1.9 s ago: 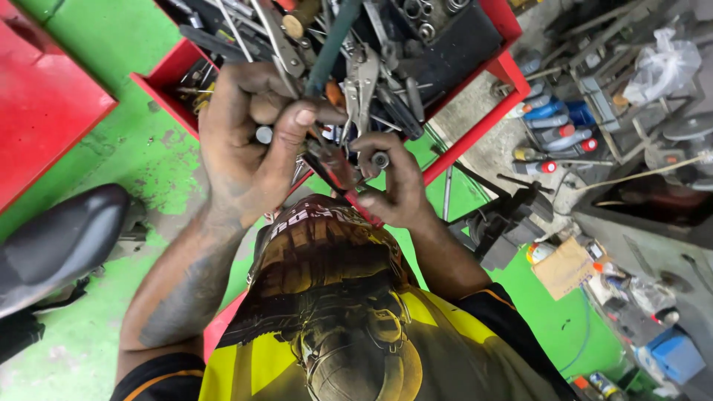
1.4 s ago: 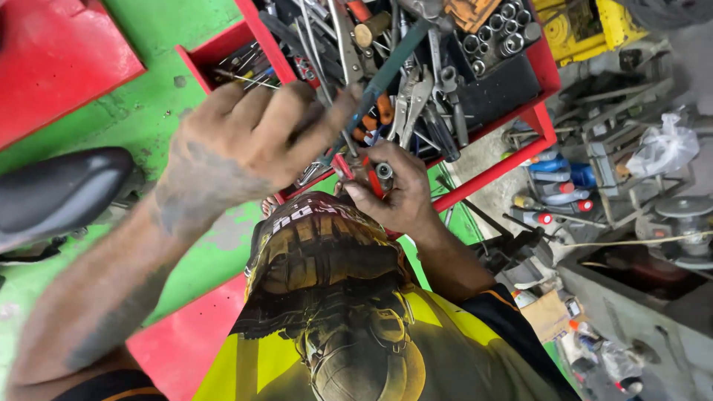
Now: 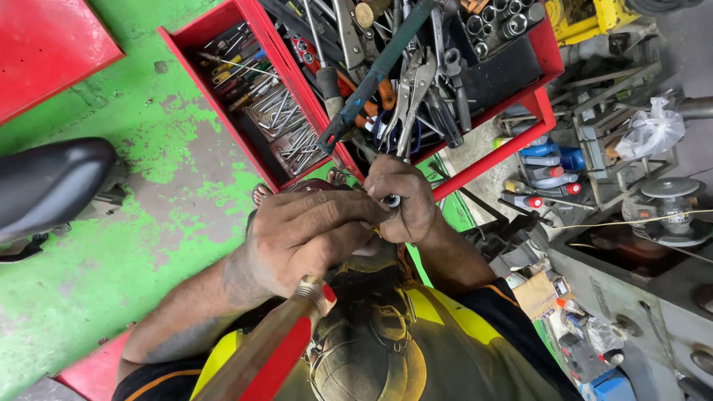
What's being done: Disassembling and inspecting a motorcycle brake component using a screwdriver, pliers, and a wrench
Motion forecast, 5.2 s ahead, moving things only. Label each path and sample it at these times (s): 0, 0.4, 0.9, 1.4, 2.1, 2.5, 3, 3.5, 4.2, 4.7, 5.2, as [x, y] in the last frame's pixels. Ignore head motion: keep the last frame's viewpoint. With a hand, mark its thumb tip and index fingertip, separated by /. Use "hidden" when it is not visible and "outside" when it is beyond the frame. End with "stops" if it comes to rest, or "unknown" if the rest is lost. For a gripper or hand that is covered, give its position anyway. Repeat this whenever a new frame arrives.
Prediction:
small grey metal brake part: [391, 202] [391, 198] [385, 196] [388, 199] [365, 187] [375, 155] [397, 163] [432, 167] [464, 105] [462, 82] [413, 109]
screwdriver with red and clear handle: [278, 340] [288, 331] [259, 301] [224, 321] [192, 244] [170, 146] [273, 59] [268, 7] outside stops
left hand: [356, 248]/[367, 234] [351, 279]/[372, 229] [355, 241]/[372, 223] [349, 258]/[361, 228] [329, 203]/[341, 204] [313, 151]/[312, 145] [361, 132]/[345, 120] outside/[231, 1] [466, 104]/[459, 99] [448, 91]/[455, 79] [403, 118]/[408, 99]
right hand: [379, 205]/[374, 192] [381, 204]/[373, 187] [376, 204]/[366, 189] [382, 210]/[364, 190] [358, 199]/[345, 178] [356, 165]/[364, 145] [410, 170]/[397, 155] [421, 170]/[436, 165] [467, 120]/[461, 106] [508, 67]/[511, 69] [522, 72]/[518, 59]

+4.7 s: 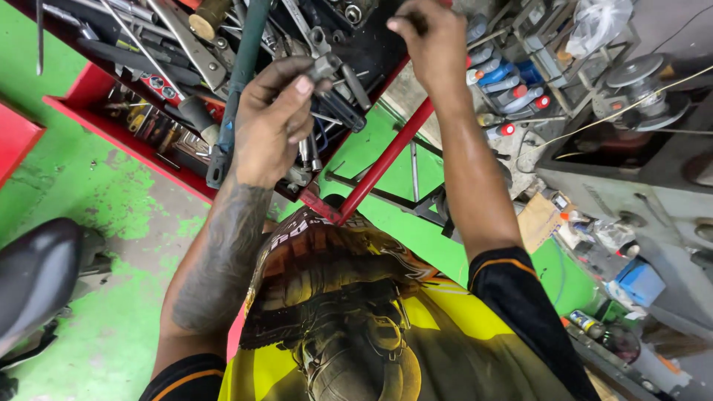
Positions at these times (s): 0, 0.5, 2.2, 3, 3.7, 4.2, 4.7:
small grey metal brake part: [322, 69] [283, 116] hidden hidden outside [168, 292] [451, 185]
left hand: [309, 86]/[315, 68] [275, 131]/[275, 106] unknown

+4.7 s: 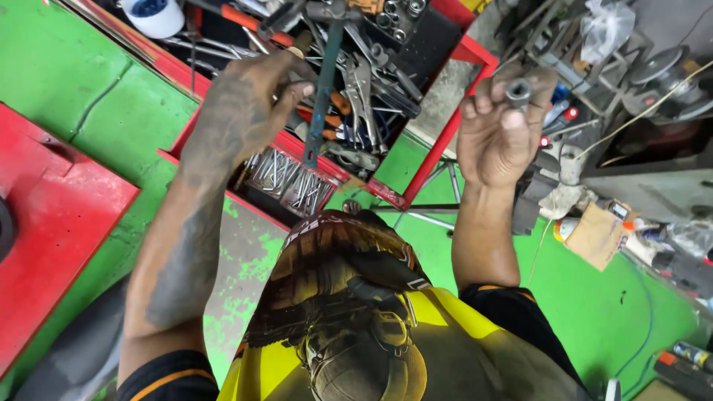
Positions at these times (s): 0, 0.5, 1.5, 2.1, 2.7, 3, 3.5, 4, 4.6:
small grey metal brake part: [518, 92] [491, 153] [423, 178] [429, 159] [416, 134] [405, 124] [398, 124] [391, 137] [383, 152]
screwdriver with red and clear handle: [194, 28] [190, 34] [250, 121] [455, 45] [443, 24] [362, 16] [261, 35] [247, 65] [244, 92]
left hand: [302, 84]/[298, 77] [198, 61]/[170, 63] [404, 195]/[415, 180] [472, 56]/[449, 67] [454, 55]/[438, 66] [418, 90]/[409, 96] [371, 100]/[369, 103] [349, 105]/[358, 110] [333, 123]/[342, 134]
right hand: [507, 113]/[527, 90] [486, 168]/[492, 138] [422, 184]/[415, 167] [439, 165]/[401, 139] [433, 140]/[411, 120] [422, 131]/[405, 117] [412, 137]/[416, 119] [399, 145]/[385, 114] [404, 157]/[403, 161]

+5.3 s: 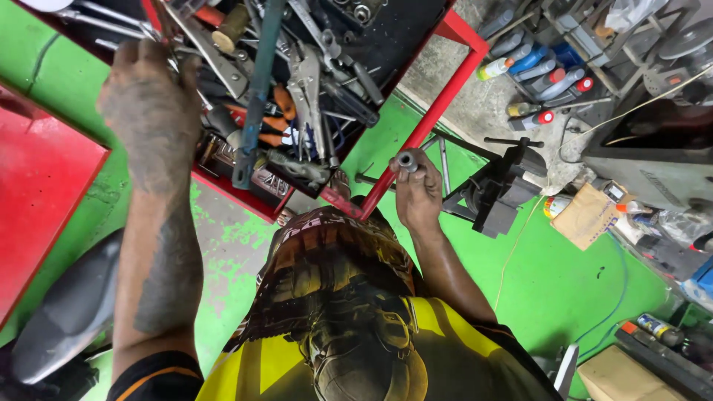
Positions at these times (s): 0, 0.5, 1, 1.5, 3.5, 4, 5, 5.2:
small grey metal brake part: [405, 163] [455, 173] [448, 161] hidden [450, 143] [397, 150] [284, 240] [285, 236]
screwdriver with red and clear handle: [158, 22] [163, 8] [163, 8] [163, 8] hidden hidden [82, 362] [110, 329]
left hand: [209, 63]/[180, 52] [359, 8]/[355, 24] [406, 51]/[402, 38] [434, 157]/[443, 153] [372, 2]/[362, 5] [199, 31]/[162, 33] [187, 305]/[177, 294] [188, 296]/[186, 273]
right hand: [419, 171]/[403, 180] [467, 176]/[445, 185] [464, 165]/[442, 177] [407, 174]/[380, 189] [442, 150]/[441, 142] [392, 161]/[385, 143] [278, 242]/[272, 218] [277, 238]/[273, 214]

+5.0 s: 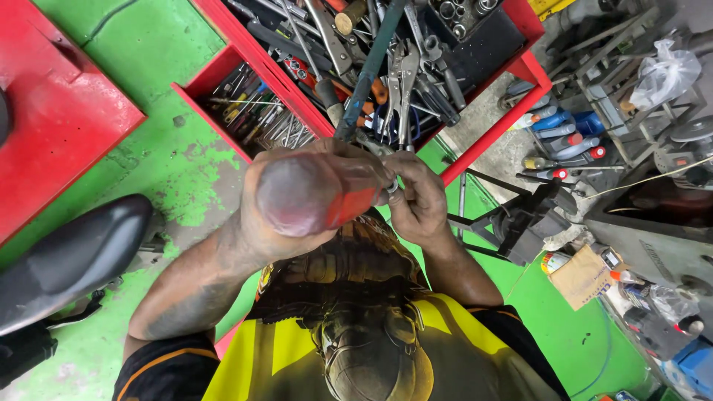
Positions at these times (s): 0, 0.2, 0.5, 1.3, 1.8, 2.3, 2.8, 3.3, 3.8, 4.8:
small grey metal brake part: [391, 187] [387, 187] [374, 167] [389, 145] [384, 149] [387, 142] [410, 159] [486, 178] [581, 183] [527, 152]
screwdriver with red and clear handle: [317, 192] [337, 175] [330, 74] [330, 41] [319, 31] [298, 19] [343, 22] outside outside outside
left hand: [353, 196]/[359, 178] [352, 189]/[359, 167] [354, 143]/[363, 132] [380, 125]/[380, 107] [378, 122]/[385, 110] [361, 96]/[353, 100] [387, 103]/[386, 104] [293, 30]/[278, 50] [468, 40]/[468, 36] [578, 134]/[568, 114]
right hand: [386, 187]/[383, 166] [381, 186]/[379, 165] [378, 184]/[362, 157] [400, 160]/[390, 134] [387, 164]/[393, 122] [398, 159]/[383, 164] [424, 178]/[415, 191] [493, 195]/[480, 205] [577, 195]/[550, 206] [530, 145]/[502, 165]

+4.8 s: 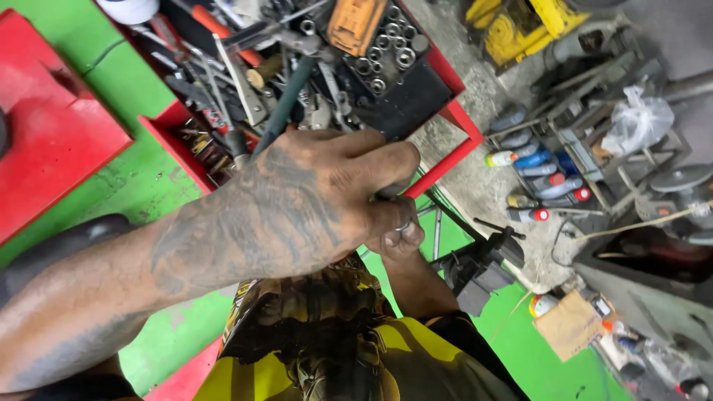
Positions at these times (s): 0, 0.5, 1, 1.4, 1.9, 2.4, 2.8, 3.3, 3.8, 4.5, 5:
small grey metal brake part: [401, 223] [299, 288] [219, 323] [174, 294] [176, 289] [202, 283] [207, 276] [198, 259] [197, 261] [188, 265] [152, 286]
small steel socket: [387, 193] [158, 279] [25, 383] [26, 344] [45, 335] [54, 339] [17, 356] [97, 308] [97, 307] [98, 301] [81, 322]
left hand: [408, 222]/[390, 203] [168, 299]/[177, 314] outside [35, 381]/[24, 361] outside/[46, 345] [35, 374]/[53, 333] [12, 392]/[44, 334] [74, 310]/[89, 286] [88, 320]/[56, 296] [106, 322]/[76, 292] [69, 330]/[59, 327]
right hand: [397, 218]/[383, 233] [273, 257]/[275, 272] [215, 300]/[228, 315] [163, 285]/[188, 296] [175, 284]/[188, 291] [214, 275]/[190, 270] [218, 270]/[193, 270] [213, 259]/[196, 261] [199, 267]/[224, 269] [188, 275]/[220, 275] [150, 296]/[193, 285]

